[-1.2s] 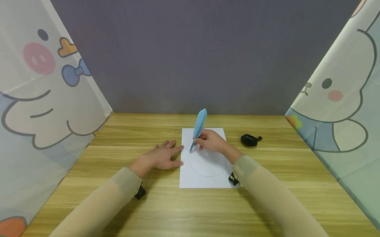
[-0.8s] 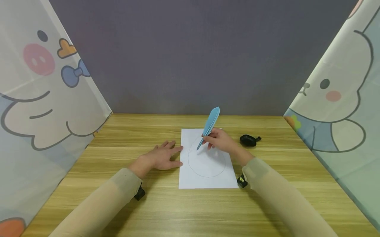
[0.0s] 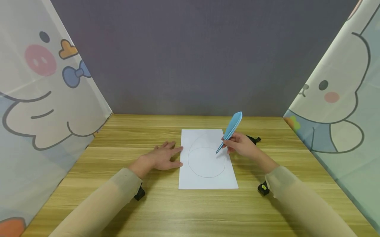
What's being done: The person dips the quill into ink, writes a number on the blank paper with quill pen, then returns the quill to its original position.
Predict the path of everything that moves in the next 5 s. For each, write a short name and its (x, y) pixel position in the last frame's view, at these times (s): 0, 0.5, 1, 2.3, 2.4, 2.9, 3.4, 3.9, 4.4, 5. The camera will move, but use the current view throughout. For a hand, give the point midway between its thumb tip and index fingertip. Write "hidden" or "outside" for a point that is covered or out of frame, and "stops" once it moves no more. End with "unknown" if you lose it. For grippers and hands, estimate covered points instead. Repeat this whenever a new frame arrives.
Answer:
light blue quill pen: (232, 128) (240, 126) (242, 130) (260, 147) (261, 149) (268, 157) (268, 159) (267, 158) (267, 159) hidden
right hand: (224, 143) (233, 140) (235, 139) (258, 138) (261, 140) (268, 149) (267, 151) stops

